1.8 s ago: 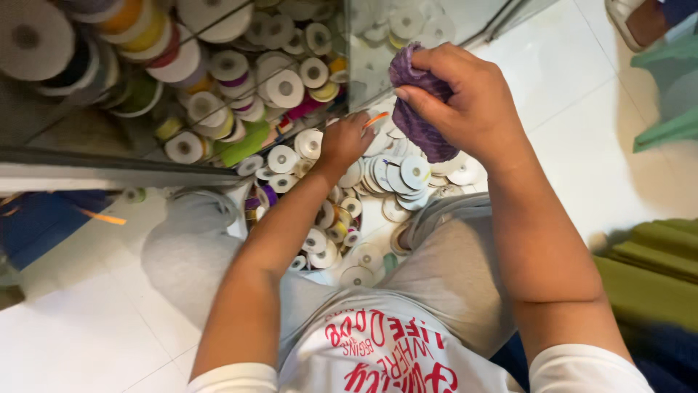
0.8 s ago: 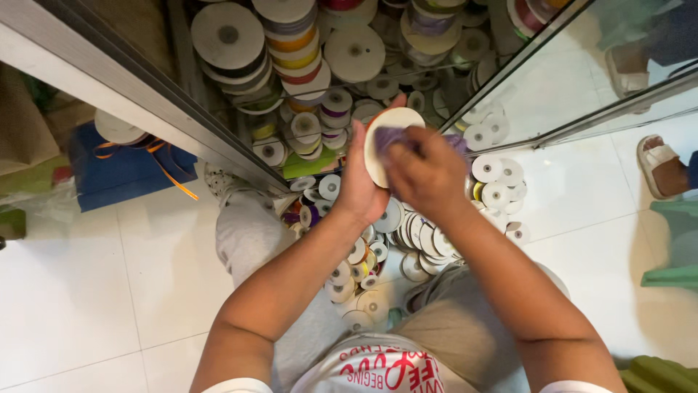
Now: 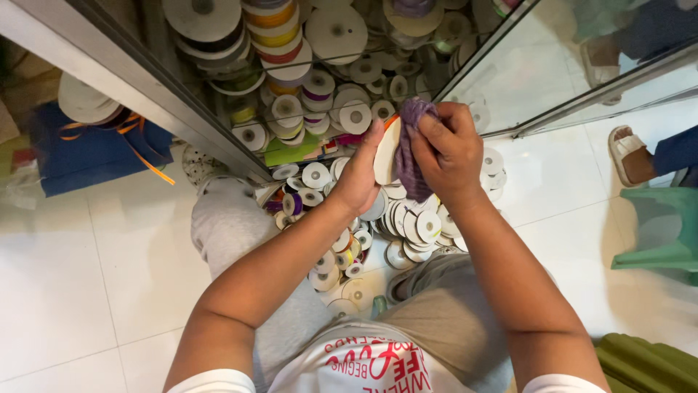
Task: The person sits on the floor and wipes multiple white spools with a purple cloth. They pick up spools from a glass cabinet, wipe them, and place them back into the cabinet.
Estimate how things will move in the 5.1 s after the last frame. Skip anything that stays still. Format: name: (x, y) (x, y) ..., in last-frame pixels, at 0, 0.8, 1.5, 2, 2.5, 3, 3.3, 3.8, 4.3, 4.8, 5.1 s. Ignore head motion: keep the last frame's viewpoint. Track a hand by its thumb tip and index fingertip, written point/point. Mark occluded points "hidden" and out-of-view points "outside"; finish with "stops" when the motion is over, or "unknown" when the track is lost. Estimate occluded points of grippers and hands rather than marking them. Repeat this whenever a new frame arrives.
purple cloth: (413, 147) (409, 158) (410, 171) (373, 185) (375, 165) (435, 170) (421, 187) (405, 180) (405, 171) (414, 160) (408, 173)
white spool with orange ribbon: (390, 151) (371, 133) (382, 142) (354, 124) (388, 140) (379, 143) (391, 146) (389, 149) (394, 155) (390, 151) (393, 162)
left hand: (381, 120)/(416, 115) (329, 110)/(372, 92) (347, 119)/(384, 102) (313, 114)/(350, 80) (357, 121)/(395, 111) (352, 125)/(371, 103) (375, 130)/(374, 104) (350, 127)/(398, 115) (368, 123)/(410, 124) (357, 124)/(395, 115) (374, 133)/(412, 127)
right hand: (413, 139)/(412, 133) (407, 148)/(406, 140) (405, 167)/(402, 158) (376, 180)/(372, 169) (382, 174)/(376, 166) (435, 134)/(431, 126) (409, 162)/(413, 139) (396, 171)/(400, 154) (399, 166)/(398, 153) (413, 155)/(412, 148) (408, 159)/(405, 153)

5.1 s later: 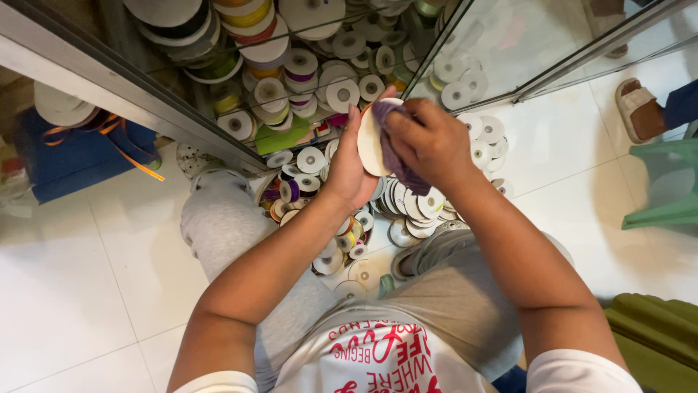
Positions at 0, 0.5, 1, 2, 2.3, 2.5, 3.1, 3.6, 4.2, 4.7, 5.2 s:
purple cloth: (395, 147) (392, 161) (417, 137) (401, 136) (410, 159) (410, 177) (419, 143) (422, 104) (443, 157) (413, 126) (425, 119)
white spool with orange ribbon: (377, 138) (354, 113) (364, 114) (377, 104) (381, 102) (389, 106) (386, 102) (400, 132) (404, 132) (393, 129) (399, 140)
left hand: (354, 108)/(395, 98) (313, 83)/(354, 76) (348, 107)/(356, 95) (375, 136)/(370, 111) (373, 138)/(377, 104) (376, 143)/(385, 101) (372, 136)/(376, 112) (393, 158)/(400, 136) (389, 158)/(390, 125) (389, 142)/(391, 127) (396, 159)/(395, 126)
right hand: (394, 133)/(390, 126) (389, 150)/(387, 145) (416, 142)/(431, 105) (407, 156)/(389, 123) (407, 162)/(395, 129) (405, 165)/(397, 128) (412, 149)/(412, 125) (420, 138)/(414, 111) (433, 133)/(434, 102) (419, 154)/(413, 126) (420, 145)/(416, 113)

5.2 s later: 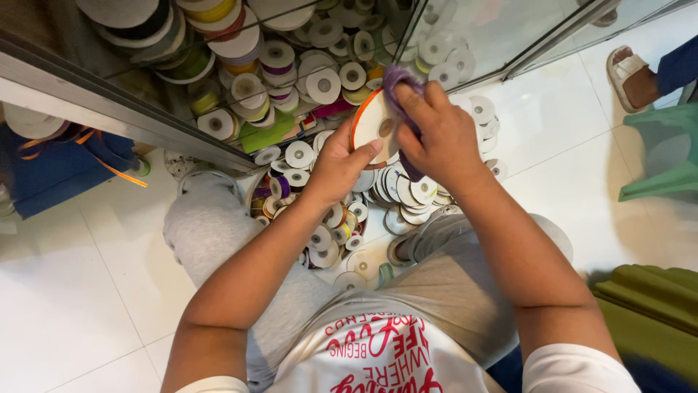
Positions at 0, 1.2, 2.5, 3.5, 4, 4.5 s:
purple cloth: (401, 104) (399, 134) (394, 152) (422, 128) (405, 166) (395, 127)
white spool with orange ribbon: (378, 128) (342, 91) (382, 123) (371, 114) (371, 120) (380, 133)
left hand: (377, 147)/(374, 114) (337, 128)/(326, 91) (375, 163)/(381, 121) (353, 149)/(349, 105) (359, 121)/(361, 97) (348, 125)/(387, 120)
right hand: (399, 132)/(392, 99) (392, 126)/(397, 107) (382, 135)/(377, 129) (415, 103)/(417, 91) (403, 110)/(403, 101) (386, 129)/(387, 117)

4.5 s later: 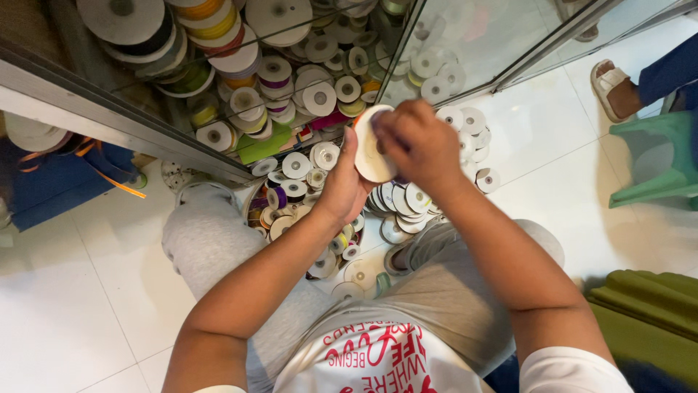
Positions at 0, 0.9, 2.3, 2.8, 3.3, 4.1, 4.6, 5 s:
purple cloth: (390, 136) (400, 167) (409, 133) (390, 149) (393, 155) (377, 144) (381, 198) (393, 158)
white spool with orange ribbon: (376, 143) (376, 148) (368, 140) (368, 144) (369, 144) (367, 142) (349, 126) (350, 127)
left hand: (345, 135)/(383, 130) (352, 129)/(388, 143) (337, 121)/(374, 126) (338, 124)/(378, 134) (343, 125)/(378, 133) (335, 127)/(370, 126) (307, 132)/(333, 115) (316, 137)/(334, 116)
right hand: (382, 138)/(382, 128) (377, 146)/(377, 136) (392, 131)/(405, 104) (363, 155)/(376, 131) (374, 147)/(377, 129) (368, 143)/(368, 136) (358, 164)/(355, 158) (372, 144)/(374, 122)

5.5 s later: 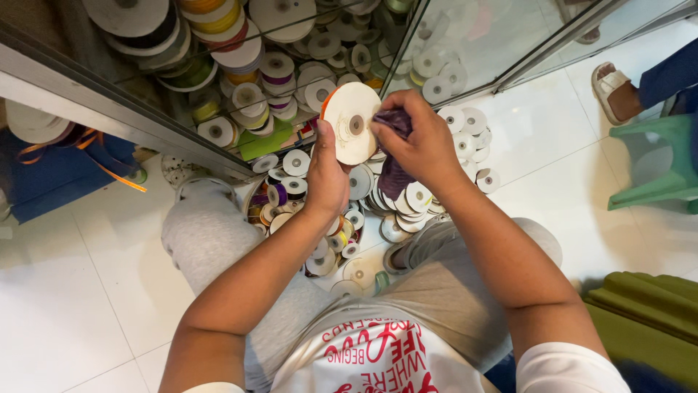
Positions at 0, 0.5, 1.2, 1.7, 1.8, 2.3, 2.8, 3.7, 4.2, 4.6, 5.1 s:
purple cloth: (394, 147) (400, 173) (424, 199) (416, 201) (415, 198) (456, 176) (491, 175) (491, 173) (493, 173) (495, 167) (476, 175)
white spool with orange ribbon: (352, 123) (361, 132) (299, 39) (291, 20) stops
left hand: (318, 136)/(337, 117) (327, 128)/(354, 120) (302, 56)/(312, 54) (305, 45)/(321, 53) (300, 40)/(324, 50) (312, 57)/(324, 62) (376, 184)/(384, 178) (378, 143)/(385, 139) (388, 157)/(397, 143) (391, 150)/(392, 141) (354, 164)/(351, 151)
right hand: (375, 133)/(385, 112) (375, 139)/(373, 129) (401, 178)/(396, 169) (395, 185)/(391, 177) (397, 183)/(393, 176) (441, 162)/(438, 151) (475, 156)/(474, 147) (472, 155)/(469, 148) (475, 159)/(473, 148) (478, 154)/(477, 144) (454, 158)/(454, 147)

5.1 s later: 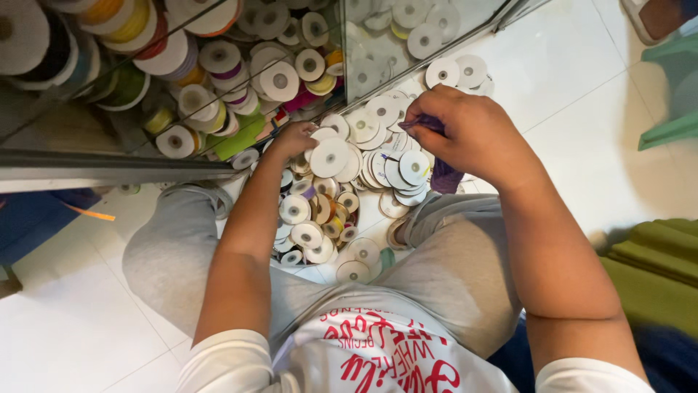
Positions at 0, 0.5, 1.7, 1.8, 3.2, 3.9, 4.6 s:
purple cloth: (441, 155) (380, 140) (335, 156) (303, 155) (352, 138) (340, 160) (350, 148)
plain white spool: (328, 157) (324, 100) (297, 142) (296, 126) (310, 140) (312, 151) (306, 142)
left hand: (327, 145)/(325, 130) (307, 99)/(305, 88) (249, 112)/(325, 95) (238, 109)/(315, 95) (267, 123)/(315, 97) (280, 129)/(320, 86) (257, 123)/(310, 91)
right hand: (414, 139)/(412, 125) (357, 119)/(355, 102) (308, 108)/(302, 97) (289, 148)/(282, 140) (326, 102)/(323, 92) (318, 132)/(315, 122) (327, 108)/(325, 97)

